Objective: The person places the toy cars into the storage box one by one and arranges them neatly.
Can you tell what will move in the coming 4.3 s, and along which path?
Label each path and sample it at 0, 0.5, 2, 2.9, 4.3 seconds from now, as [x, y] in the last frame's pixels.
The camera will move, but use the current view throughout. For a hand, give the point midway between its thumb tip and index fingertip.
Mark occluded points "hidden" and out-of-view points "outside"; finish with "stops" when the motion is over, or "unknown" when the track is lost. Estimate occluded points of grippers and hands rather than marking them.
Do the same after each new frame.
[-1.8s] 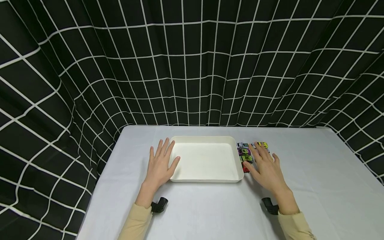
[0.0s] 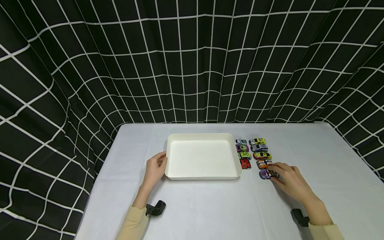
purple and white toy car: [269, 174] [268, 173] [211, 143] [185, 144] [177, 143]
right hand: [274, 173] [274, 173] [216, 144] [190, 144] [182, 142]

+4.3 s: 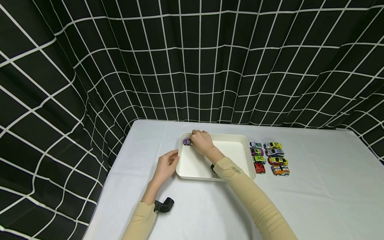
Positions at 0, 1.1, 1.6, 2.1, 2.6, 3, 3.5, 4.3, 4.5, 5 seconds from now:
orange and white toy car: [280, 170] [280, 170] [280, 170] [280, 170] [280, 170] [281, 171] [281, 170] [280, 170] [279, 169] [267, 158]
right hand: [195, 141] [213, 139] [242, 146] [265, 158] [279, 168] [286, 170] [287, 169] [286, 170] [284, 169] [271, 159]

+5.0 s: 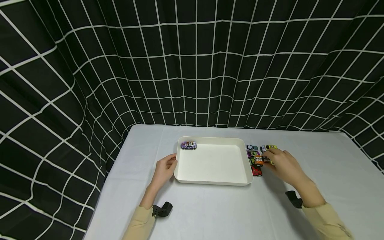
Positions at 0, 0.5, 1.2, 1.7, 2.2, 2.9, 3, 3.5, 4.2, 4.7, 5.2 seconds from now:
orange and white toy car: [262, 160] [241, 150] [216, 150] [202, 151] [193, 153] [186, 153] stops
right hand: [267, 161] [246, 151] [221, 151] [207, 152] [196, 153] [190, 153] [189, 153] [188, 152] [197, 147] [216, 146] [237, 146]

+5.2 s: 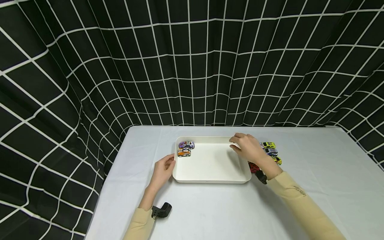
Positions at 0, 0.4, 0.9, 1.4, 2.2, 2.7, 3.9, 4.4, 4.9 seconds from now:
yellow toy car with red trim: [276, 161] [276, 161] [276, 161] [272, 160] [271, 160] [271, 160] [237, 147] [218, 150] [201, 153]
right hand: [234, 144] [251, 149] [270, 157] [275, 159] [276, 161] [276, 160] [243, 148] [223, 150] [207, 154]

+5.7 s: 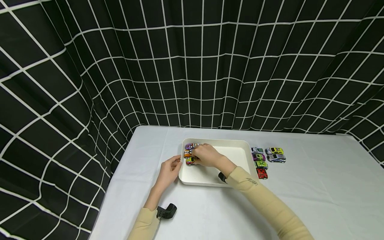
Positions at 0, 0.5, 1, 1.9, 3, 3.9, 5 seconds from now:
silver-gray toy car: [277, 158] [277, 158] [277, 158] [277, 158] [276, 158] [276, 158] [255, 151]
right hand: [198, 162] [195, 163] [195, 162] [233, 150] [283, 158] [283, 158] [262, 154]

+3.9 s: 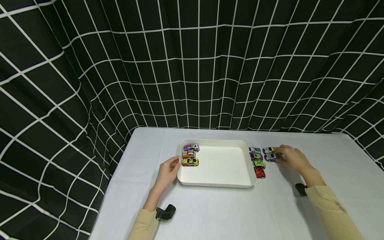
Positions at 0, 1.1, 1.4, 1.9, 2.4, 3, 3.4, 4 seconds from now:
silver-gray toy car: [273, 157] [252, 151] [238, 152] [219, 158] [204, 163] [194, 169] [190, 169] [189, 169]
right hand: [280, 157] [259, 153] [245, 154] [226, 159] [212, 165] [201, 170] [197, 170] [195, 170]

